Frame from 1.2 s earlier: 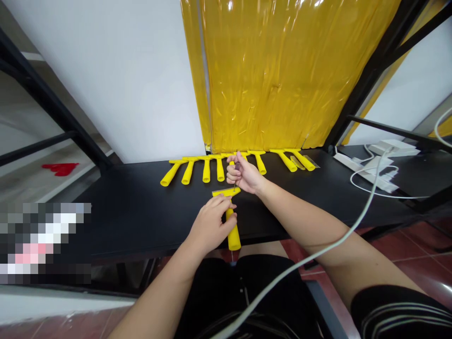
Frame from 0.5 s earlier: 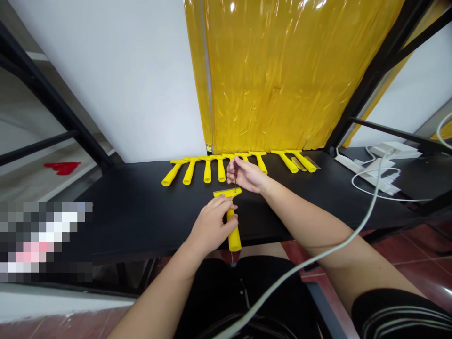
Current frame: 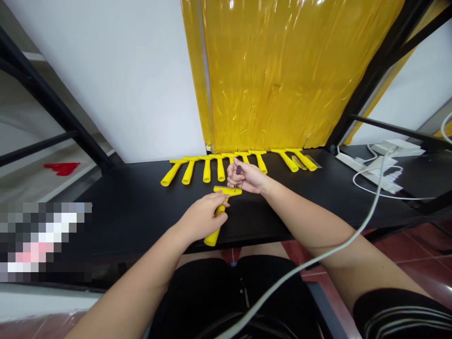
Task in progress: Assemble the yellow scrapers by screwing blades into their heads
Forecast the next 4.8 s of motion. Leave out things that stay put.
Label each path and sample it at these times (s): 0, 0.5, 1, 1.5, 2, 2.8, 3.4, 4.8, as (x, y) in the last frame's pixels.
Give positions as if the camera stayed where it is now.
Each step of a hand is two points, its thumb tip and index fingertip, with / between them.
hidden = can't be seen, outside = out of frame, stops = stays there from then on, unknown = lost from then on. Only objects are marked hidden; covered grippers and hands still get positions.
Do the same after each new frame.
yellow scraper with blade: (220, 214) (211, 194) stops
small dark screwdriver: (239, 173) (243, 166) (233, 169) (229, 173) stops
left hand: (221, 212)/(229, 209) (215, 197)/(218, 201) (219, 198)/(225, 201) stops
right hand: (232, 155)/(232, 171) (246, 143)/(242, 157) (233, 152)/(235, 160) (225, 159)/(230, 164) (222, 157)/(224, 165) (222, 161)/(223, 165) (229, 154)/(229, 162) (230, 156)/(231, 163)

